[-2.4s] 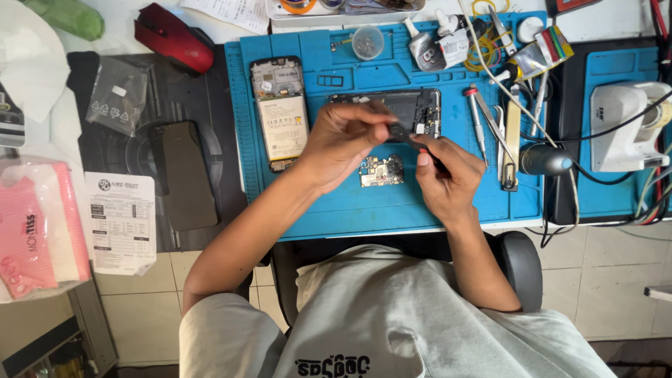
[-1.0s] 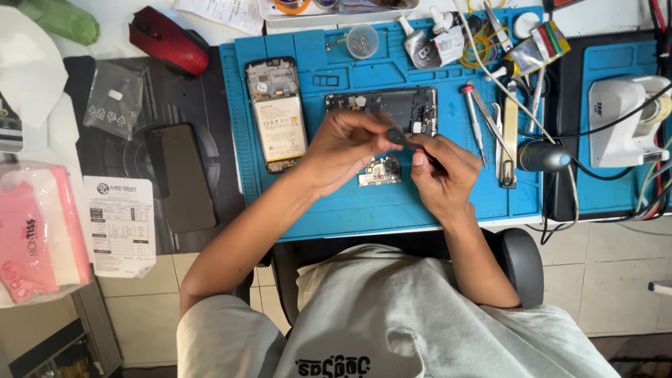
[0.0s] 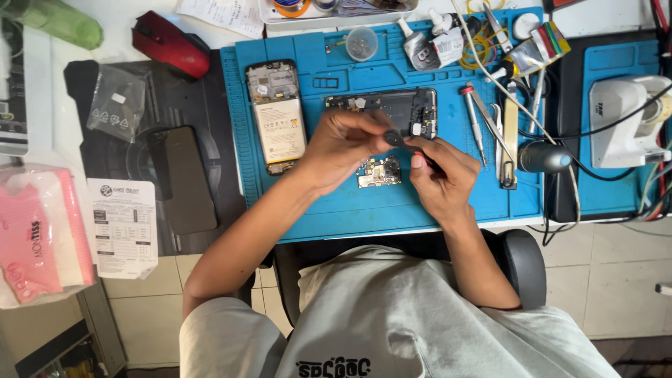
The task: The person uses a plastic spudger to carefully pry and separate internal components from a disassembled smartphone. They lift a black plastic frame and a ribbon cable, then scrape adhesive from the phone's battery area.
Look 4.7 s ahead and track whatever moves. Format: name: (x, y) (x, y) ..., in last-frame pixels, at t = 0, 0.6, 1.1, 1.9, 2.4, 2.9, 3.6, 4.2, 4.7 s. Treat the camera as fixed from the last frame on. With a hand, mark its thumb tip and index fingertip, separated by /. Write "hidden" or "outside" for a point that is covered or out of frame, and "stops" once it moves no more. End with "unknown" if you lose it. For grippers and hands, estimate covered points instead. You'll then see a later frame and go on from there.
black and red brush tool: (418, 153) (424, 146) (419, 143) (478, 116) (478, 113) (465, 112) (435, 146) (429, 143) (428, 147)
left hand: (386, 143)/(385, 133) (369, 114)/(378, 109) (377, 126)/(380, 119) (396, 111)/(394, 105) (378, 126)/(372, 117) (379, 130)/(374, 127) (384, 129)/(393, 123) (382, 127)/(390, 117) (386, 135)/(395, 121)
right hand: (409, 151)/(410, 138) (418, 147)/(416, 135) (413, 142)/(414, 131) (476, 135)/(467, 126) (476, 131)/(466, 125) (463, 130)/(455, 124) (430, 146)/(429, 134) (424, 143)/(426, 132) (421, 147)/(423, 136)

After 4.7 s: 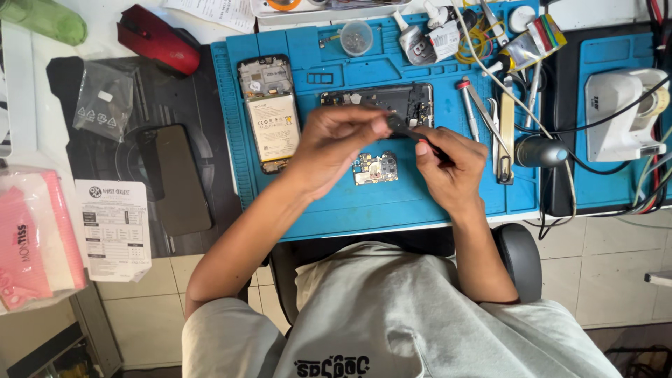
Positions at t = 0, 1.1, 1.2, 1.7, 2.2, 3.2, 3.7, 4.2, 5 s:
black and red brush tool: (422, 140) (436, 137) (428, 138) (424, 137) (457, 101) (474, 93) (481, 94) (471, 96) (373, 87)
left hand: (380, 128)/(388, 114) (374, 119)/(387, 111) (375, 118)/(388, 110) (390, 133)/(396, 125) (376, 113)/(377, 102) (366, 186)/(370, 148) (368, 185)/(367, 139) (360, 178)/(350, 126) (345, 138)/(340, 84)
right hand: (415, 140)/(417, 128) (431, 139)/(426, 128) (423, 142)/(420, 131) (418, 141)/(417, 130) (457, 121)/(449, 114) (457, 116)/(457, 111) (448, 118)/(455, 108) (433, 123)/(435, 114) (369, 113)/(377, 104)

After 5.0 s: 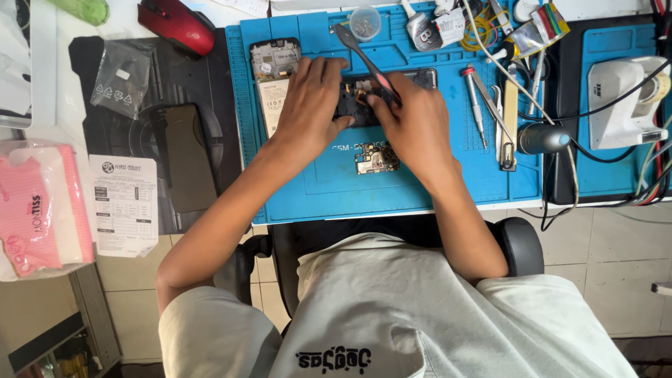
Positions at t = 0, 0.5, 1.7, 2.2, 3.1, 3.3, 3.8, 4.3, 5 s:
black and red brush tool: (375, 71) (385, 63) (423, 64) (496, 19) outside outside (399, 104) (400, 105) (401, 113)
black plastic inner frame: (349, 101) (351, 97) (394, 79) (367, 72) (357, 65) (356, 62) (363, 67) (361, 69) (377, 83)
small part with orange ribbon cable: (361, 93) (369, 101) hidden (399, 102) (399, 102) (399, 102) hidden hidden hidden
left hand: (346, 124)/(344, 70) (355, 118)/(353, 63) (388, 82)/(385, 63) (366, 78)/(361, 63) (351, 77)/(349, 37) (349, 76)/(351, 44) (351, 79)/(363, 80) (349, 82)/(360, 88) (359, 95)/(381, 85)
right hand: (370, 96)/(378, 88) (377, 96)/(386, 89) (402, 98)/(410, 97) (485, 43)/(495, 16) unknown

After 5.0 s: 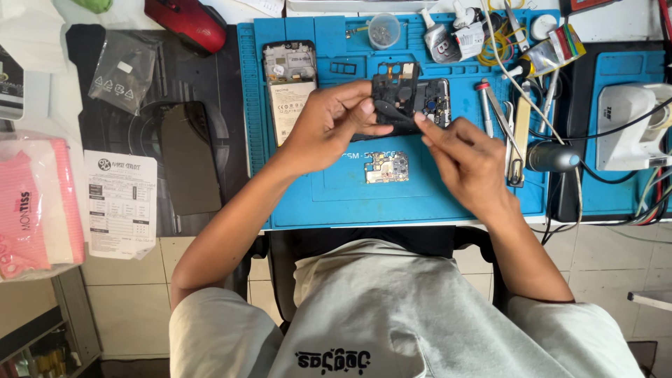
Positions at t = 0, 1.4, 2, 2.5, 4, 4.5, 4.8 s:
black and red brush tool: (414, 123) (447, 108) (440, 128) (444, 119) (414, 123) (407, 120) (404, 114)
black plastic inner frame: (395, 92) (402, 99) (402, 105) (395, 98) (389, 79) (399, 93) (392, 87)
left hand: (374, 103)/(396, 94) (382, 112)/(397, 95) (380, 112)/(395, 104) (380, 107)/(382, 110) (381, 108)/(379, 80) (386, 117)/(385, 63) (382, 110)/(375, 54)
right hand: (430, 136)/(425, 110) (459, 129)/(452, 105) (460, 136)/(454, 111) (459, 140)/(455, 115) (418, 138)/(419, 114) (416, 139)/(416, 112) (416, 134)/(416, 107)

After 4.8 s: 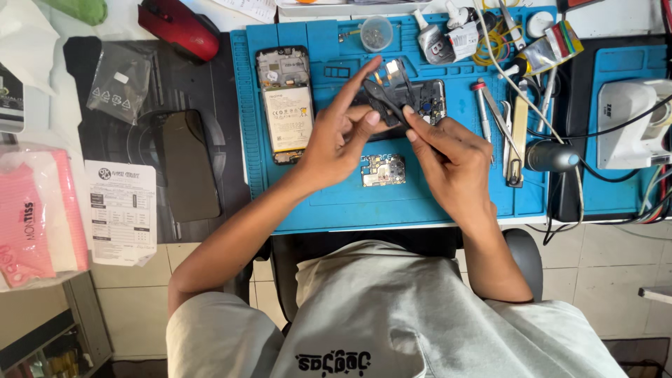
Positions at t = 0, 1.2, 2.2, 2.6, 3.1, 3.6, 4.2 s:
black and red brush tool: (401, 116) (416, 121) (426, 129) (480, 90) (447, 92) (448, 85) (438, 106)
black plastic inner frame: (388, 89) (395, 93) (382, 82) (379, 84) (397, 130) (395, 119) (409, 142)
left hand: (379, 113)/(371, 55) (383, 117)/(383, 81) (370, 105)/(377, 78) (364, 103)/(372, 85) (384, 134)/(393, 126) (386, 155)/(400, 82) (380, 101)/(389, 84)
right hand: (414, 136)/(413, 108) (421, 142)/(419, 115) (438, 144)/(438, 120) (471, 112)/(478, 89) (431, 124)/(424, 121) (420, 122)/(412, 130) (415, 140)/(421, 115)

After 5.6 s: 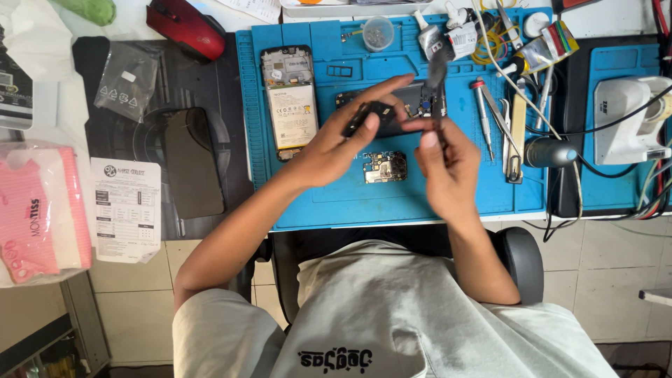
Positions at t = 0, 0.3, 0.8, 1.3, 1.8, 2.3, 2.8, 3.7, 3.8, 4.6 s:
black and red brush tool: (437, 105) (363, 130) (342, 131) (349, 140) (384, 111) (429, 77) (406, 96) (414, 83) (411, 84) (413, 144)
black plastic inner frame: (370, 119) (334, 94) (339, 97) (332, 99) (334, 98) (332, 87) (377, 105) hidden hidden hidden
small part with orange ribbon cable: (407, 109) (407, 109) (407, 109) (407, 109) (407, 109) (407, 109) (407, 109) (407, 109) (407, 109) (393, 103)
left hand: (379, 126)/(399, 82) (299, 63)/(364, 68) (285, 69)/(339, 86) (291, 71)/(328, 96) (298, 68)/(330, 89) (314, 69)/(339, 67) (371, 117)/(361, 96) (381, 137)/(361, 60) (382, 138)/(362, 60) (374, 105)/(387, 80)
right hand: (422, 135)/(408, 129) (374, 160)/(372, 130) (354, 160)/(346, 131) (369, 164)/(359, 148) (385, 155)/(380, 132) (419, 119)/(435, 93) (413, 117)/(416, 102) (414, 109)/(424, 90) (414, 109)/(424, 94) (393, 130)/(401, 117)

